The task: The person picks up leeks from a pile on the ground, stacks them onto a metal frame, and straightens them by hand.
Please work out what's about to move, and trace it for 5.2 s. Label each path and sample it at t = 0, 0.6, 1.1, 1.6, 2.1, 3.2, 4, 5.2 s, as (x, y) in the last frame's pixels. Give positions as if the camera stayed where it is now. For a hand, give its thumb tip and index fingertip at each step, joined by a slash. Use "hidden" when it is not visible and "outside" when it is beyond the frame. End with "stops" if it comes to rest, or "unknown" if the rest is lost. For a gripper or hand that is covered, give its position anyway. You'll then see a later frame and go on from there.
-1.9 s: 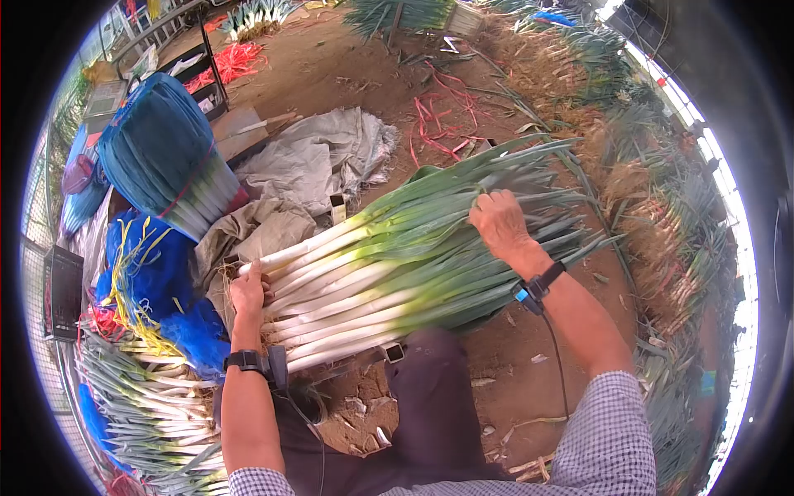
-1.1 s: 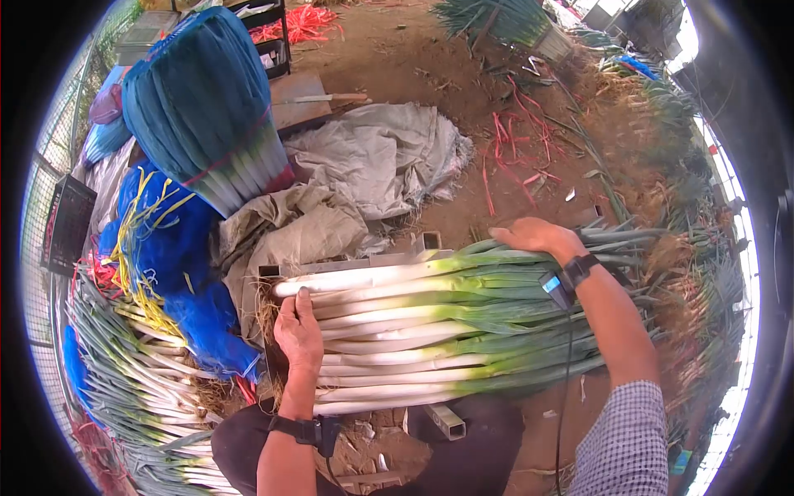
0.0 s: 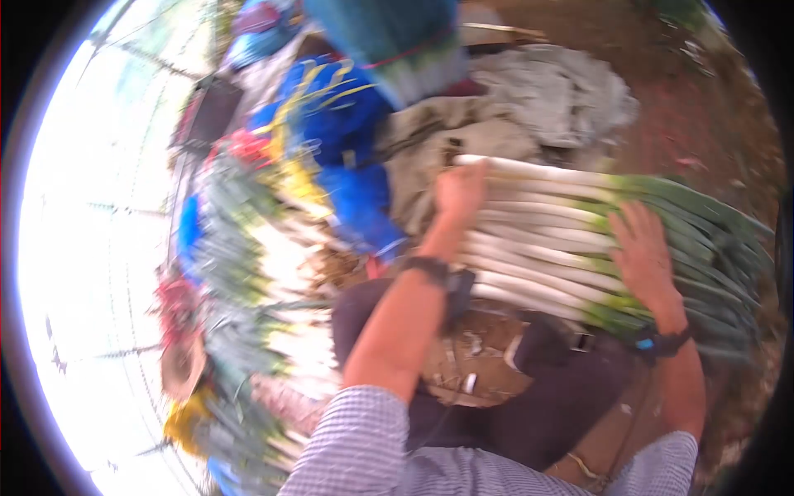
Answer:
left hand: (484, 165)/(476, 181) (222, 288)/(224, 285) (361, 410)/(363, 414) (362, 421)/(361, 422) (328, 370)/(334, 377) (310, 385)/(303, 381) (294, 330)/(287, 317) (298, 302)/(299, 298)
right hand: (620, 250)/(620, 217) (620, 243)/(620, 222) (385, 353)/(393, 321) (411, 307)/(414, 292) (460, 307)/(464, 294) (429, 312)/(435, 296) (434, 310)/(439, 293) (442, 326)/(444, 313)

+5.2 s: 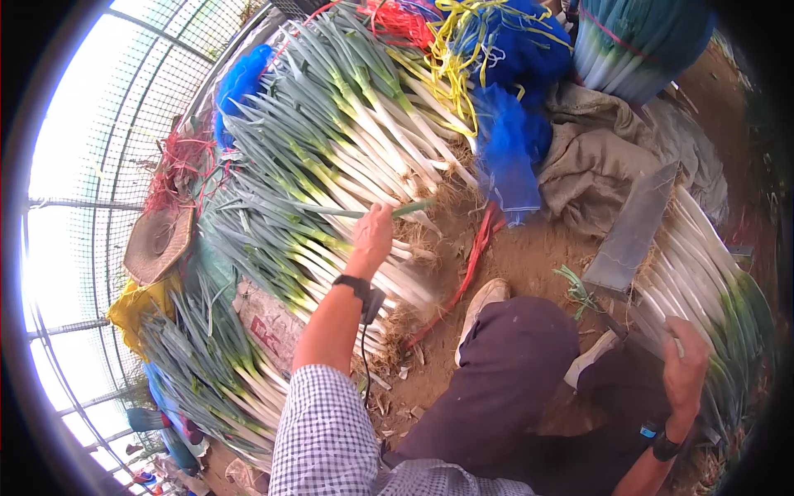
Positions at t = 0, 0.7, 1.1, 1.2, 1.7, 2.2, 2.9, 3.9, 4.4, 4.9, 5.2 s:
left hand: (388, 218)/(390, 214) (465, 289)/(466, 271) (410, 293)/(410, 285) (409, 291)/(407, 284) (379, 323)/(379, 313) (361, 317)/(353, 312) (349, 297)/(349, 290) (361, 285)/(348, 286) (392, 254)/(392, 232) (355, 305)/(358, 283) (366, 270)/(367, 261)

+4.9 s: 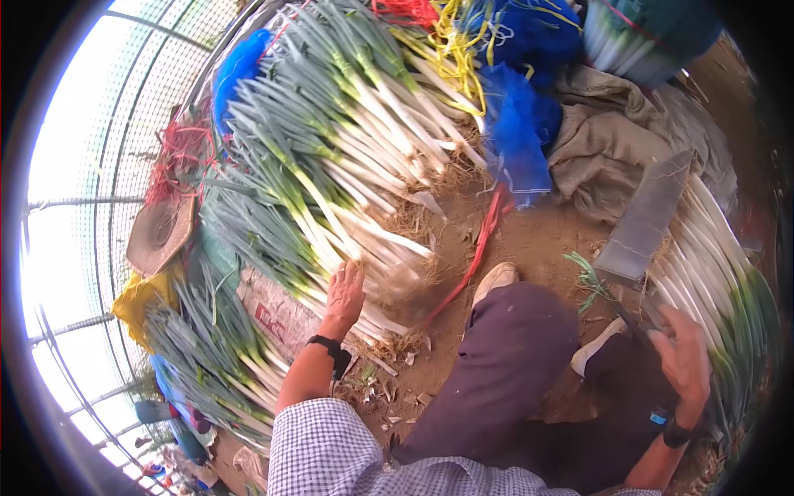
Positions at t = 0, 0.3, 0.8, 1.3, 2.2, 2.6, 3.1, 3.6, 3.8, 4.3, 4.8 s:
leek with pale green neck: hidden hidden (322, 162) (316, 146) (282, 219) (291, 208) hidden hidden hidden hidden hidden
leek with pale green neck: hidden hidden hidden hidden hidden hidden hidden hidden (334, 120) (335, 122) (313, 180)
left hand: (360, 290)/(362, 268) (371, 254)/(372, 245) (387, 186)/(388, 190) (348, 189)/(346, 193) (311, 253)/(320, 251) (396, 188)/(393, 191) (460, 126)/(462, 130) (416, 152)/(414, 126) (405, 155)/(408, 124) (362, 212)/(379, 193) (432, 112)/(391, 132)

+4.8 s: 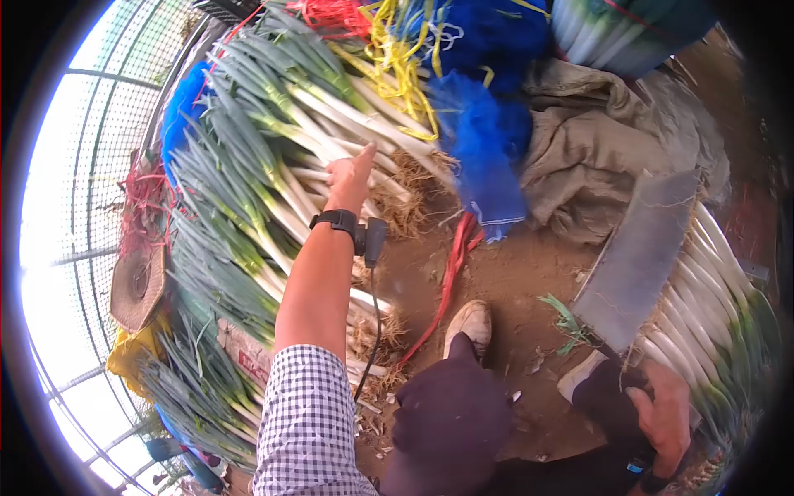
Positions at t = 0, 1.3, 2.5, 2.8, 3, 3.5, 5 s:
leek with straight white stalk and narrow leaves: hidden hidden hidden hidden hidden (301, 134) (315, 492)
leek with long white stalk and fanned leaves: (298, 134) (287, 207) stops
left hand: (375, 144)/(334, 171) (307, 292)/(302, 281) unknown
right hand: (633, 400)/(648, 367) (637, 407)/(652, 376) (624, 423)/(638, 398) (624, 410)/(637, 384) (627, 405)/(639, 377) (636, 407)/(647, 373) (344, 438)/(302, 430)

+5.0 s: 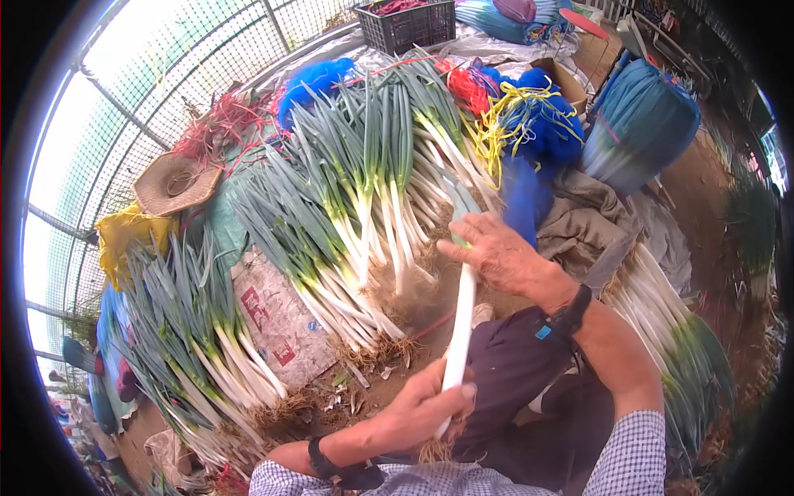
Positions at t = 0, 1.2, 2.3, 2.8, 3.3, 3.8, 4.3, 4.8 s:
leek with straight white stalk and narrow leaves: (469, 260) (471, 237) (455, 269) (642, 319) (740, 394) (684, 419) (687, 401) (675, 383)
leek with long white stalk and fanned leaves: (393, 188) (383, 236) (437, 252) (596, 262) (727, 334) (684, 396) (686, 382) (675, 369)
left hand: (472, 390)/(473, 383) (393, 343)/(400, 332) (418, 419)/(425, 405) (468, 388)/(469, 364) (633, 367)/(657, 344) (642, 348)/(656, 338) (649, 331)/(660, 319) (647, 333)/(658, 329)
right hand: (472, 258)/(452, 243) (467, 244)/(470, 246) (444, 231)/(433, 229) (652, 276)/(640, 266) (759, 370)/(754, 360) (690, 408)/(684, 400) (677, 410)/(691, 394) (675, 398)/(684, 385)

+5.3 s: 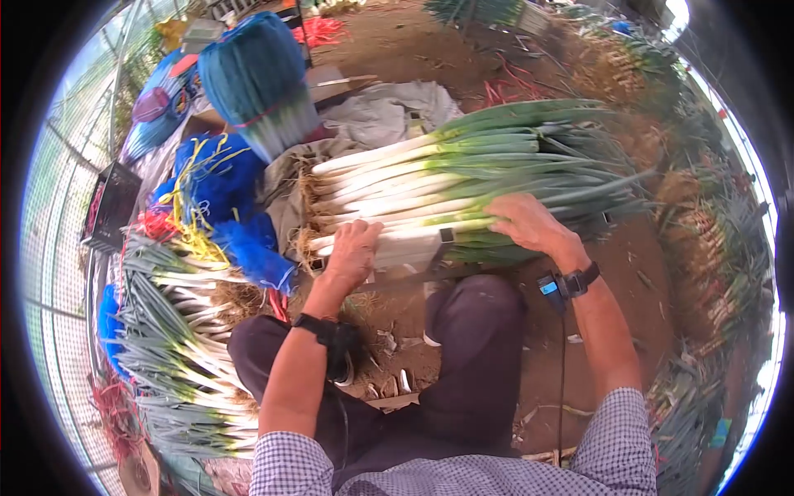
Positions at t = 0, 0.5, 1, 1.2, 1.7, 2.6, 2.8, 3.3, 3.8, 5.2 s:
leek with straight white stalk and narrow leaves: (481, 223) (477, 234) (458, 235) (460, 232) (457, 233) (445, 230) (441, 240) stops
leek with long white stalk and fanned leaves: (469, 212) (470, 219) (450, 224) (452, 218) (447, 221) (448, 211) (447, 221) stops
slender leek: hidden hidden hidden hidden hidden (221, 451) (221, 451) (221, 451) (220, 456) (58, 209)
left hand: (371, 243)/(380, 227) (383, 258)/(380, 234) (392, 240)/(383, 231) (389, 237)/(379, 231) (384, 228)/(378, 227) (363, 240)/(363, 226) (279, 246)/(287, 236) (280, 450)/(288, 450) (269, 429)/(275, 431) (158, 339)/(137, 318)
right hand: (497, 230)/(490, 210) (500, 241)/(496, 229) (467, 230)/(458, 223) (463, 228)/(459, 224) (467, 231)/(462, 233) (378, 243)/(375, 235) (383, 241)/(378, 229) (382, 234)/(378, 224) (388, 229)/(383, 218) (381, 247)/(376, 239)

